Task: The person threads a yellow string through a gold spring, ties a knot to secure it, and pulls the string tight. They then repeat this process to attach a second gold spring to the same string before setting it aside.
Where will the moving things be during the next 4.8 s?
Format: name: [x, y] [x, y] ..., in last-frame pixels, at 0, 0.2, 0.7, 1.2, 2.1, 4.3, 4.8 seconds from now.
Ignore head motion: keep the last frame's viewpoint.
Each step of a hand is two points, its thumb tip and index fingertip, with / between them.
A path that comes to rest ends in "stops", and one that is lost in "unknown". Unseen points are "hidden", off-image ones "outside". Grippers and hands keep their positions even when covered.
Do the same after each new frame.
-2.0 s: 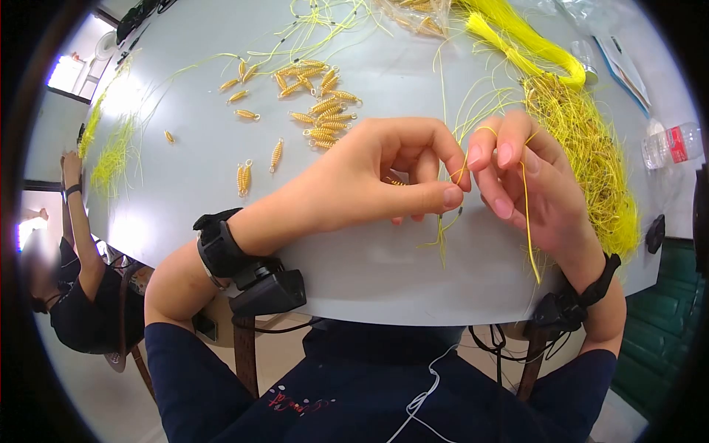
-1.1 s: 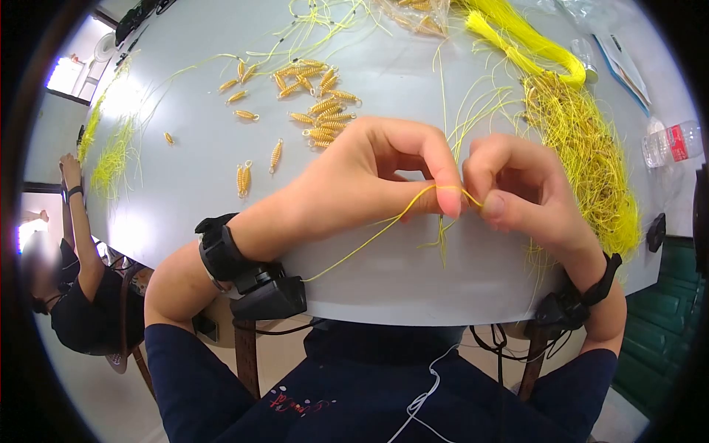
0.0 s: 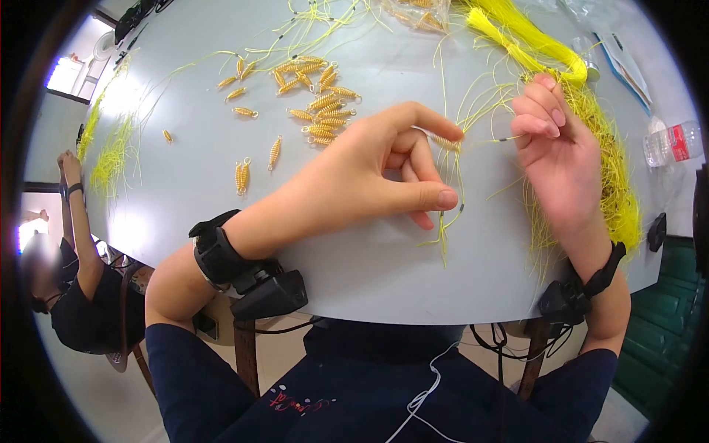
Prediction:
gold spring: [445, 143] [464, 160] [450, 161] [455, 153] [454, 145] [455, 213] [453, 236]
yellow string with dark bead: [501, 140] [509, 152] [498, 179] [497, 184] [498, 167] [524, 175] [519, 187]
left hand: [450, 196]/[450, 167] [454, 195]/[449, 178] [440, 177]/[457, 155] [444, 161]/[448, 146] [448, 158]/[449, 136] [432, 225]/[459, 205] [440, 252]/[449, 236]
right hand: [560, 84]/[558, 92] [555, 85]/[554, 90] [571, 126]/[559, 129] [562, 106]/[549, 112] [538, 98]/[519, 101] [600, 89]/[575, 82] [586, 88]/[571, 85]

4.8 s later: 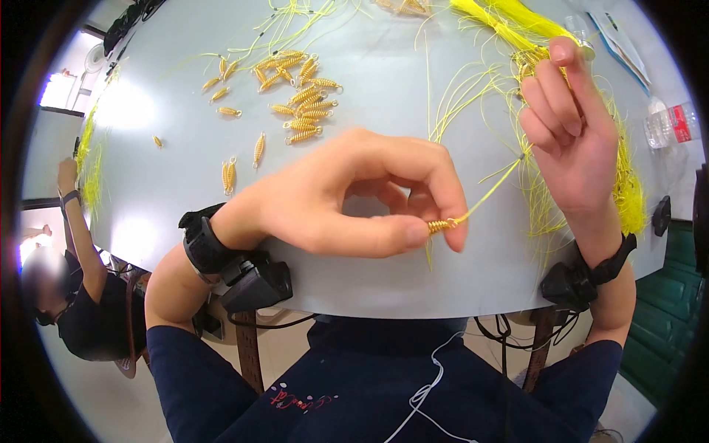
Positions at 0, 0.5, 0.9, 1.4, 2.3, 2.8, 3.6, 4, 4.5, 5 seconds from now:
gold spring: [439, 226] hidden hidden hidden [382, 179] [361, 148] [428, 126] [430, 136] [425, 120] [430, 128]
yellow string with dark bead: [510, 169] [491, 205] [473, 224] [492, 135] [484, 174] [475, 126] [473, 102] [463, 127] [463, 131] [471, 139]
left hand: [424, 244]/[436, 226] [450, 209]/[438, 215] [456, 229]/[450, 235] [453, 177]/[432, 185] [459, 189]/[427, 188] [435, 138]/[405, 152] [434, 144]/[428, 128] [441, 152]/[433, 132] [430, 120]/[426, 119] [435, 130]/[426, 131]
right hand: [579, 59]/[562, 55] [588, 87]/[564, 132] [536, 116]/[491, 151] [494, 136]/[442, 177] [512, 163]/[527, 187] [563, 93]/[569, 136] [558, 73]/[518, 40] [475, 126]/[468, 115] [472, 141]/[478, 131] [480, 149]/[498, 157]

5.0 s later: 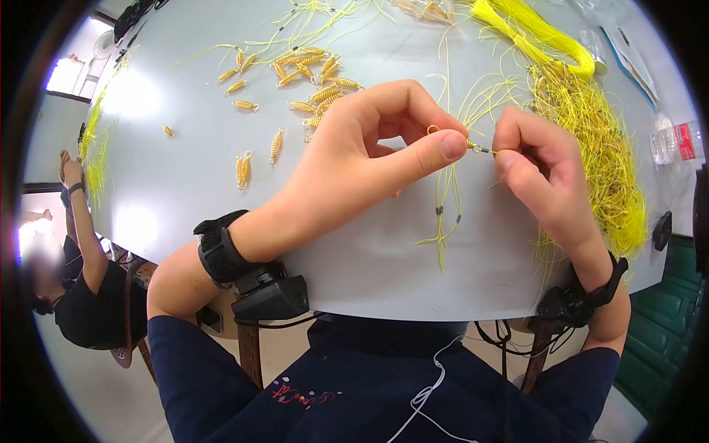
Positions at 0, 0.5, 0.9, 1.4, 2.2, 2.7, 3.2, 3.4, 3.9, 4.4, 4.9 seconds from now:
gold spring: [454, 138] [450, 135] [450, 133] [458, 145] [451, 143] [452, 152] [452, 151] [454, 149] [461, 154] [461, 153] [460, 163]
yellow string with dark bead: [491, 152] [483, 144] [511, 137] [516, 133] [507, 138] [500, 142] [493, 153] [492, 150] [486, 158] [486, 155] [480, 161]
left hand: [461, 142]/[449, 141] [459, 137]/[446, 140] [454, 129]/[441, 138] [462, 152]/[449, 144] [452, 147]/[442, 134] [454, 161]/[443, 144] [453, 166]/[448, 138] [452, 164]/[448, 130] [460, 171]/[462, 136] [453, 166]/[453, 141] [447, 173]/[452, 154]
right hand: [498, 161]/[514, 170] [489, 153]/[542, 180] [484, 152]/[476, 140] [487, 149]/[480, 139] [481, 157]/[478, 149] [474, 163]/[472, 148] [470, 171]/[473, 148] [470, 171]/[472, 148] [468, 180]/[486, 171] [468, 174]/[485, 169] [501, 134]/[495, 157]

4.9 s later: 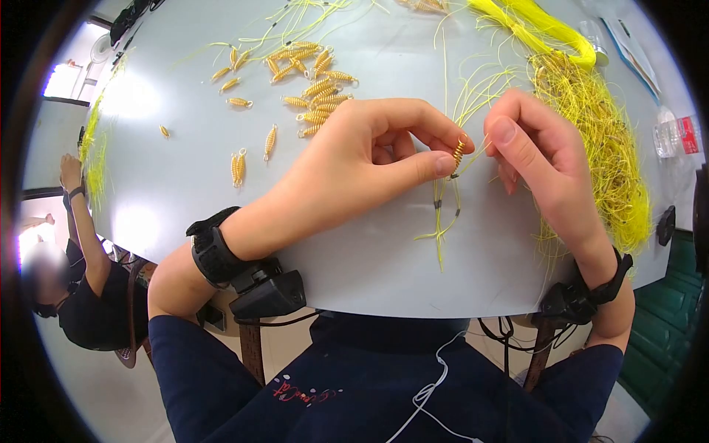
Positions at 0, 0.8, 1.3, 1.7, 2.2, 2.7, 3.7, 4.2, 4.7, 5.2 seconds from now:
gold spring: [458, 155] [455, 204] [458, 253] [480, 189] [459, 157] [529, 92] [557, 73] [556, 72] [552, 73] [550, 77]
yellow string with dark bead: [479, 153] [485, 168] [485, 185] [506, 176] [420, 98] [485, 113] hidden hidden hidden hidden
left hand: [444, 166]/[450, 146] [447, 217]/[450, 201] [451, 257]/[457, 240] [464, 214]/[469, 184] [453, 171]/[446, 154] [453, 128]/[433, 154] [250, 20]/[260, 34] [255, 15]/[273, 21] [263, 16]/[284, 13] [280, 8]/[302, 4]
right hand: [499, 124]/[494, 148] [511, 111]/[509, 136] [504, 116]/[496, 142] [526, 94]/[498, 93] [485, 141]/[483, 145] [555, 81]/[535, 93] [586, 74]/[560, 72] [580, 76]/[559, 78] [576, 78]/[555, 79] [572, 80]/[552, 81]

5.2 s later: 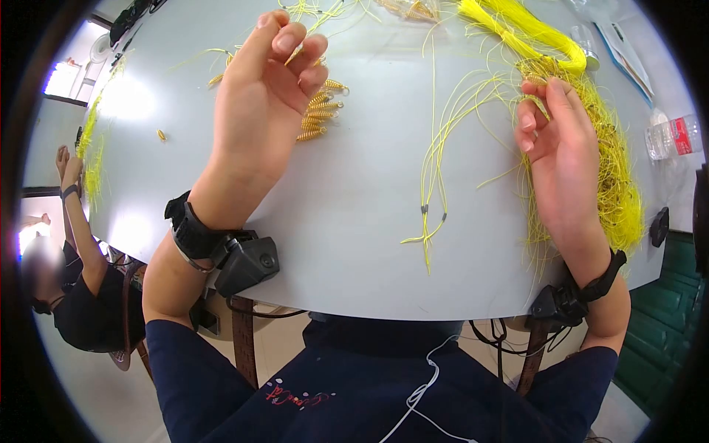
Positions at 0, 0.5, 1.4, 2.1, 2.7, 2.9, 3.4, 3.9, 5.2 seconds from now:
gold spring: [536, 82] [499, 115] [447, 187] [432, 167] [427, 114] [429, 113] [433, 118] [442, 145] [435, 186]
yellow string with dark bead: hidden [493, 101] [296, 255] [299, 248] [320, 226] [317, 228] [317, 232] [312, 238] [323, 233]
yellow string with dark bead: [444, 216] [444, 216] [444, 216] [450, 215] [477, 115] [462, 124] [460, 105] [450, 130] [444, 171]
left hand: [272, 19]/[293, 15] [305, 13]/[362, 63] [439, 194]/[434, 184] [432, 177]/[422, 177] [423, 130]/[431, 123] [416, 122]/[426, 112] [424, 136]/[424, 126] [433, 158]/[439, 122] [433, 173]/[428, 158]
right hand: [558, 84]/[538, 86] [526, 93]/[506, 108] [464, 180]/[470, 175] [467, 220]/[462, 209] [502, 119]/[499, 115] [486, 135]/[488, 130] [489, 122]/[492, 122] [473, 150]/[475, 144] [456, 171]/[453, 162]

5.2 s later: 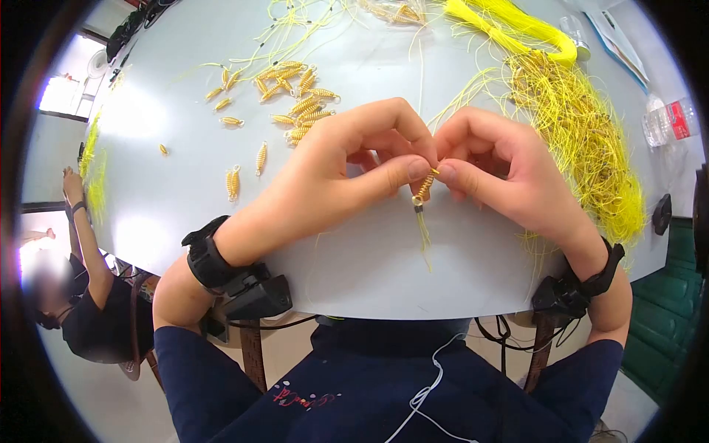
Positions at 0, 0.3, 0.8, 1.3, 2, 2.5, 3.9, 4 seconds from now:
gold spring: [424, 186] [428, 177] [442, 182] [448, 162] [427, 135] [428, 158] hidden hidden
yellow string with dark bead: [318, 237] [316, 234] [314, 243] [326, 226] [345, 201] hidden hidden hidden
yellow string with dark bead: [434, 172] [431, 153] [435, 160] [444, 147] [428, 122] [420, 124] [435, 187] [437, 200]
left hand: [421, 174]/[416, 159] [418, 146]/[413, 143] [429, 148]/[421, 132] [425, 168]/[431, 150] [414, 145]/[416, 63] [420, 171]/[425, 80] [428, 194]/[406, 185] [425, 193]/[405, 185]
right hand: [444, 171]/[441, 162] [446, 169]/[448, 166] [454, 159]/[457, 164] [463, 134]/[460, 142] [450, 182]/[449, 171] [449, 200]/[442, 192] [475, 137]/[458, 125] [457, 151]/[445, 138]

